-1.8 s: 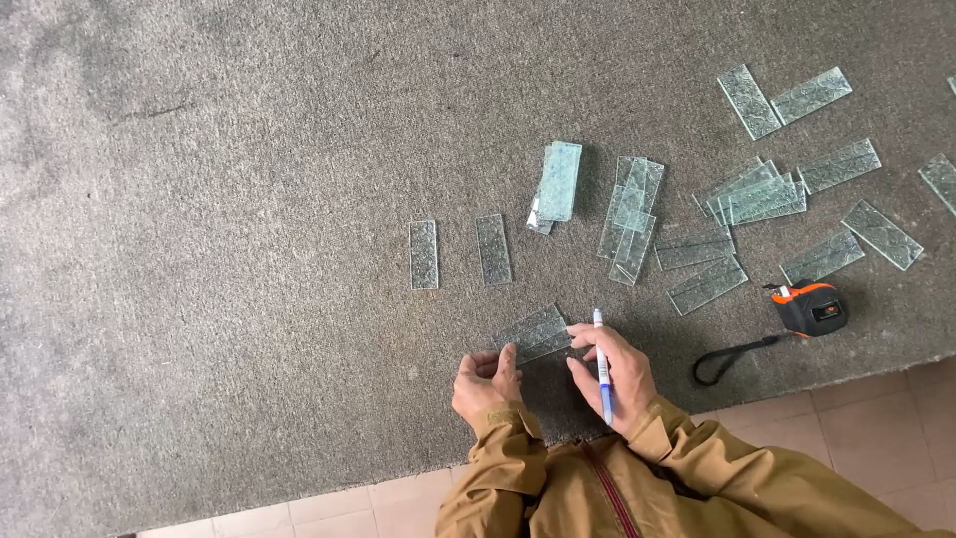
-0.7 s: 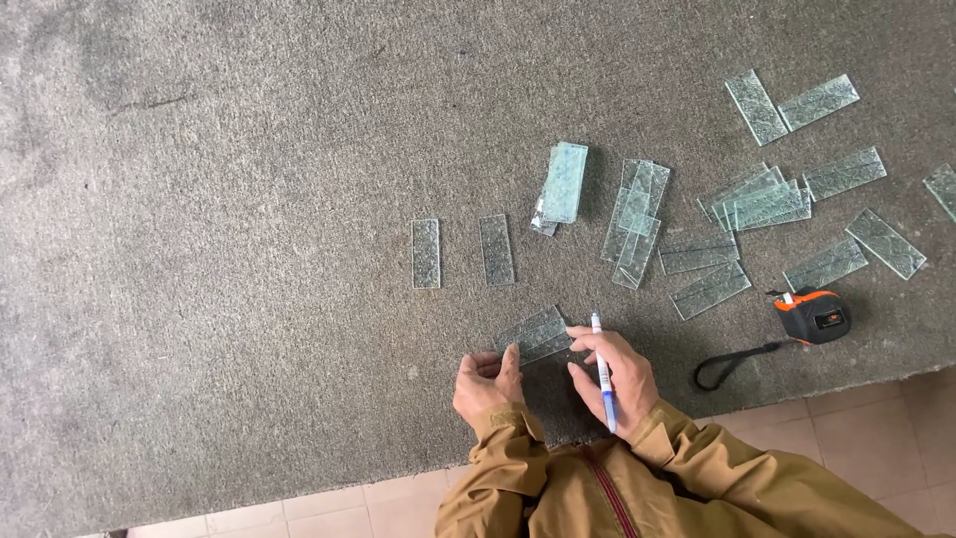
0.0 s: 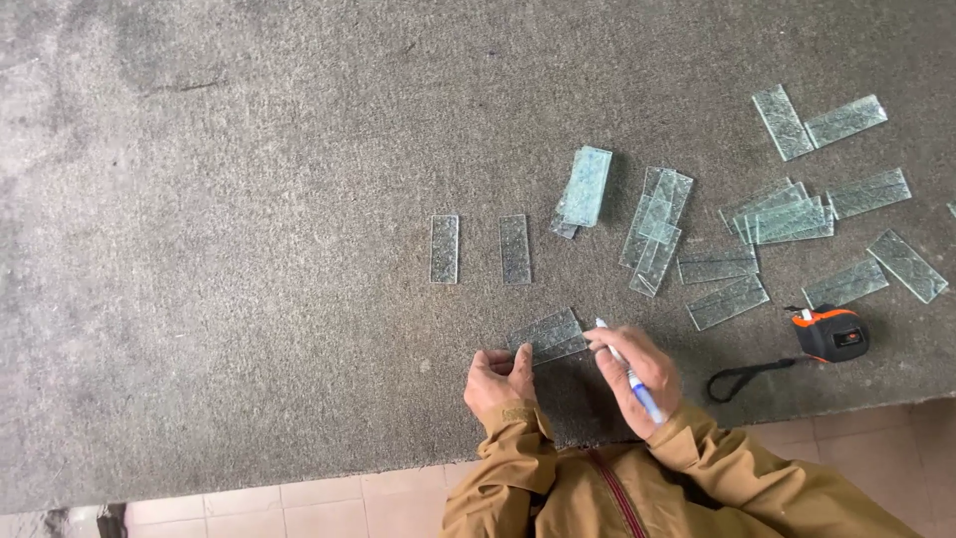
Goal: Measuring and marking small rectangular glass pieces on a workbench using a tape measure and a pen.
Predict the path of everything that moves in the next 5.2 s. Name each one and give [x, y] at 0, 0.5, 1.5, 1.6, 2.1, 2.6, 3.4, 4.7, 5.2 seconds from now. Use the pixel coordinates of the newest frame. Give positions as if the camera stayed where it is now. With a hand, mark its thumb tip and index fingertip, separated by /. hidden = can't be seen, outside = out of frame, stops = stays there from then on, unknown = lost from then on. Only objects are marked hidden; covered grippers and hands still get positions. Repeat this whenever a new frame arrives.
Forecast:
white and blue pen: [630, 374] [568, 328] [587, 319] [604, 316] [670, 329] [719, 317] [677, 273] hidden [883, 223]
rectangular glass piece: [544, 332] [532, 342] [535, 340] [537, 337] [549, 329] [551, 332] [563, 325] [538, 336] [538, 336]
rectangular glass piece: [551, 344] [549, 346] [545, 350] [548, 347] [556, 340] [563, 351] [619, 372] stops
rectangular glass piece: [654, 260] [654, 260] [654, 260] [654, 260] [654, 260] [654, 260] [657, 278] [905, 165] [847, 237]
rectangular glass piece: [638, 235] [638, 235] [638, 235] [638, 235] [638, 235] [638, 235] [638, 235] [626, 247] [622, 250]
left hand: [528, 351]/[508, 361] [531, 348]/[512, 357] [530, 349]/[511, 357] [530, 349]/[511, 357] [530, 349]/[506, 352] [554, 376]/[532, 351] [566, 346]/[542, 309] [611, 290]/[589, 260] [611, 390]/[564, 360]
right hand: [603, 349]/[590, 336] [535, 332]/[532, 333] [554, 325]/[549, 326] [573, 323]/[567, 324] [641, 316]/[625, 306] [664, 330]/[700, 296] [637, 317]/[668, 260] outside/[849, 146] outside/[870, 217]

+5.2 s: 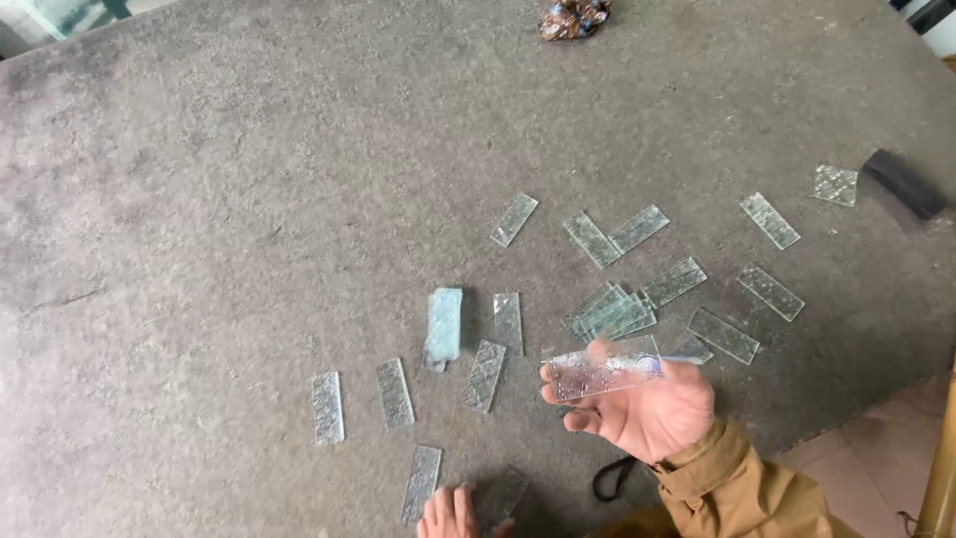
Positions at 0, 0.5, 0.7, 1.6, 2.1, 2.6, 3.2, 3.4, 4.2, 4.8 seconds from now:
white and blue pen: [609, 363] [562, 465] [530, 498] outside [590, 518] [716, 423] [681, 471] [639, 500] [546, 464] [573, 411]
orange and black tape measure: [678, 414] [678, 414] [678, 414] [678, 414] [678, 414] [683, 408] [647, 455] [604, 485] [519, 472] [550, 417]
rectangular glass piece: [421, 484] [421, 484] [421, 484] [421, 484] [421, 484] [383, 495] [347, 492] stops
rectangular glass piece: [505, 498] [478, 519] [444, 520] [440, 534] [446, 510] [380, 520] [380, 520] [380, 520] [380, 520] hidden
rectangular glass piece: [603, 369] [544, 464] [507, 482] [509, 502] [522, 472] [522, 472] [522, 472] [508, 462] [456, 496] [456, 496]
left hand: [519, 512]/[472, 490] [484, 527]/[477, 517] [465, 508]/[466, 502] [478, 506]/[479, 500] [463, 502]/[457, 479] [407, 500]/[371, 481] [519, 487]/[484, 479] [522, 478]/[493, 470] [485, 472]/[481, 465] [448, 434]/[447, 426]
right hand: [664, 365]/[602, 358] [533, 472]/[548, 467] [504, 494]/[504, 495] [523, 525]/[510, 521] [557, 510]/[566, 509] [682, 409]/[704, 395] [627, 468]/[663, 442] [590, 509]/[610, 468] [527, 482]/[507, 449] [557, 425]/[542, 398]

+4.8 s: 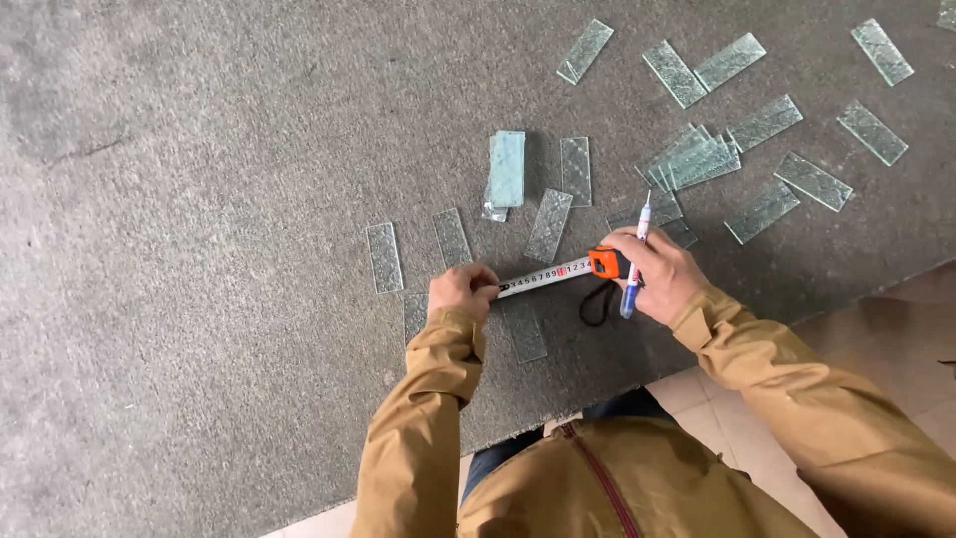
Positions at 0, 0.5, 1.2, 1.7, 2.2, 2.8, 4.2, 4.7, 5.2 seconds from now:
white and blue pen: [638, 256] [608, 261] [572, 274] [606, 328] [559, 336] [557, 329] [611, 354] [583, 354] [564, 414]
orange and black tape measure: [612, 263] [585, 266] [553, 277] [546, 275] [546, 275] [546, 275] [584, 350] [558, 348] [561, 343]
left hand: [497, 293]/[496, 285] [502, 289]/[502, 282] [501, 287]/[503, 281] [504, 290]/[505, 284] [501, 287]/[503, 281] [503, 287]/[505, 281] [513, 355]/[514, 352] [515, 351]/[514, 346] [515, 348]/[515, 343]
right hand: [617, 273]/[606, 242] [591, 280]/[579, 243] [553, 293]/[542, 253] [581, 323]/[566, 291] [533, 318]/[526, 309] [531, 314]/[525, 308] [588, 363]/[586, 328] [564, 362]/[557, 327] [541, 396]/[534, 383]

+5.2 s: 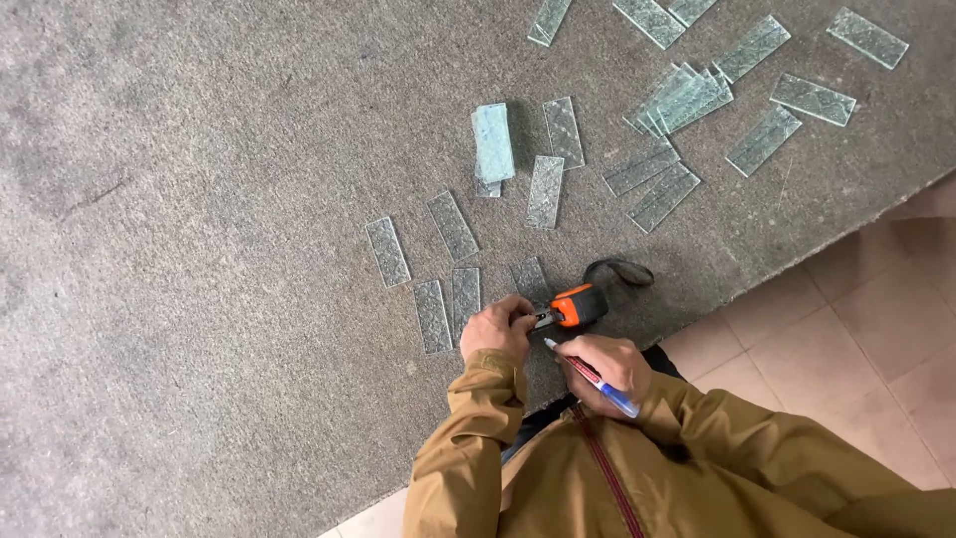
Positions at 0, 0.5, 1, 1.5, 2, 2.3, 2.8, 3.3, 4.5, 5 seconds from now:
white and blue pen: [592, 377] [591, 372] [592, 369] [618, 324] [643, 297] [686, 186] [724, 147] [631, 275] [604, 259] [605, 263]
orange and black tape measure: [578, 306] [578, 306] [578, 306] [577, 312] [600, 298] [647, 202] [677, 163] stops
rectangular glass piece: [466, 299] [466, 299] [466, 299] [466, 299] [466, 299] [466, 299] [469, 303] [472, 317] [556, 288] [556, 287]
left hand: [533, 322]/[533, 317] [534, 321]/[533, 317] [534, 321]/[533, 316] [536, 319]/[534, 319] [560, 292]/[509, 309] [544, 300]/[508, 286] [482, 334]/[448, 333] [487, 344]/[461, 342] [544, 323]/[540, 328] [541, 318]/[540, 326]
right hand: [566, 363]/[557, 351] [567, 360]/[564, 351] [566, 357]/[563, 350] [575, 351]/[586, 305] [600, 322]/[619, 293] [643, 213]/[670, 184] [683, 170]/[700, 142] [605, 289]/[607, 274] [579, 272]/[581, 262] [582, 279]/[578, 264]

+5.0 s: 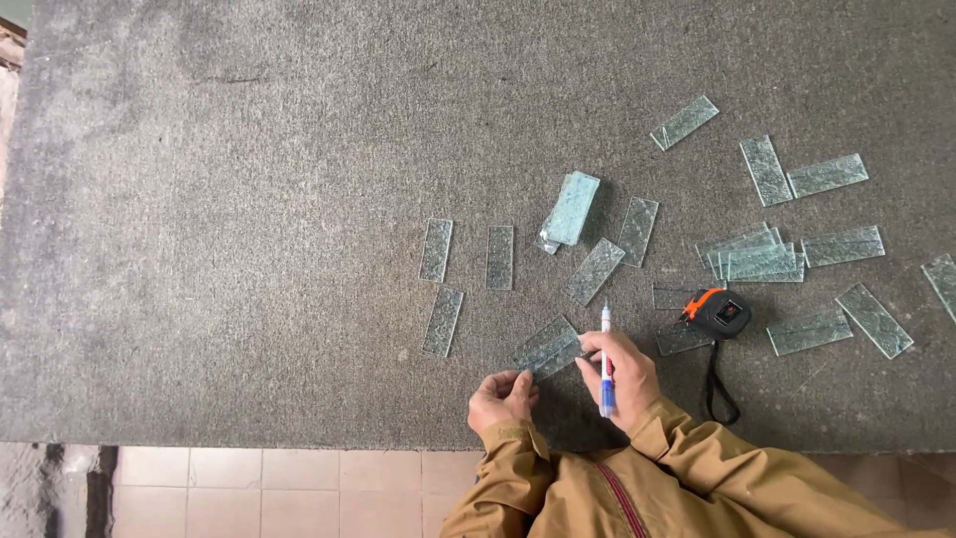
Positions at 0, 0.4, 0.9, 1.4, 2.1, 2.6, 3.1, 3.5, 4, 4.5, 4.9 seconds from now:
white and blue pen: [605, 359] [603, 361] [605, 362] [605, 363] [606, 365] [582, 330] [562, 342] [560, 345] [607, 317] [639, 349] [596, 357]
left hand: [527, 372]/[523, 377] [528, 370]/[523, 379] [530, 366]/[524, 378] [528, 364]/[523, 378] [529, 367]/[522, 382] [531, 365]/[522, 383] [532, 371]/[520, 379] [534, 370]/[521, 378] [532, 372]/[520, 381] [545, 385]/[534, 384] [517, 376]/[515, 351]
right hand: [579, 360]/[582, 347] [577, 363]/[581, 352] [579, 363]/[581, 351] [579, 364]/[581, 352] [576, 365]/[582, 356] [550, 340]/[545, 341] [532, 347]/[530, 353] [531, 349]/[529, 354] [578, 322]/[575, 327] [616, 344]/[608, 328] [549, 397]/[585, 328]

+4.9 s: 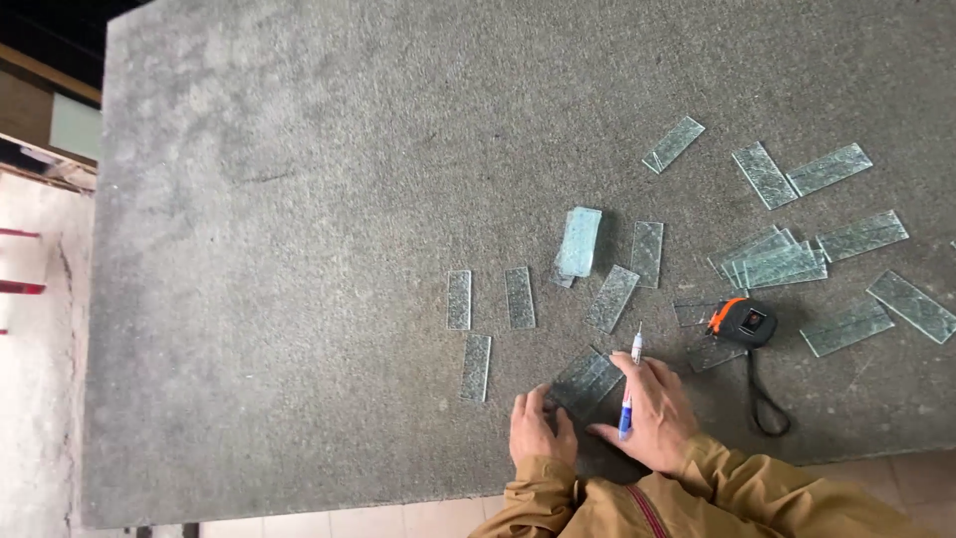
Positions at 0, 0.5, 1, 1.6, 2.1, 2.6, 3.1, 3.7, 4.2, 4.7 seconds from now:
white and blue pen: [630, 384] [624, 388] [608, 386] [666, 396] [673, 376] [612, 372] [604, 365] [606, 345] [751, 391] [846, 324]
rectangular glass piece: [592, 389] [587, 388] [578, 385] [579, 380] [579, 380] [584, 382] [578, 376] [572, 385] [572, 376] [489, 318]
rectangular glass piece: [580, 377] [577, 378] [572, 378] [575, 375] [575, 375] [580, 378] [575, 372] [571, 381] [571, 375] [488, 317]
rectangular glass piece: [520, 297] [520, 297] [520, 297] [530, 296] [544, 341] [513, 349] [506, 366] hidden hidden hidden
left hand: [557, 412]/[551, 388] [478, 317]/[443, 316] [470, 320]/[451, 319] [533, 317]/[510, 310] [552, 360]/[550, 349] [507, 352]/[526, 346] [504, 379]/[499, 379] [550, 394]/[527, 363] [571, 401]/[551, 375] [490, 324]/[477, 333]
right hand: [591, 430]/[614, 357] [583, 424]/[616, 356] [569, 416]/[603, 352] [619, 427]/[657, 364] [626, 412]/[664, 349] [574, 416]/[598, 345] [563, 407]/[594, 339] [556, 409]/[589, 339] [709, 390]/[754, 368] [819, 319]/[842, 303]

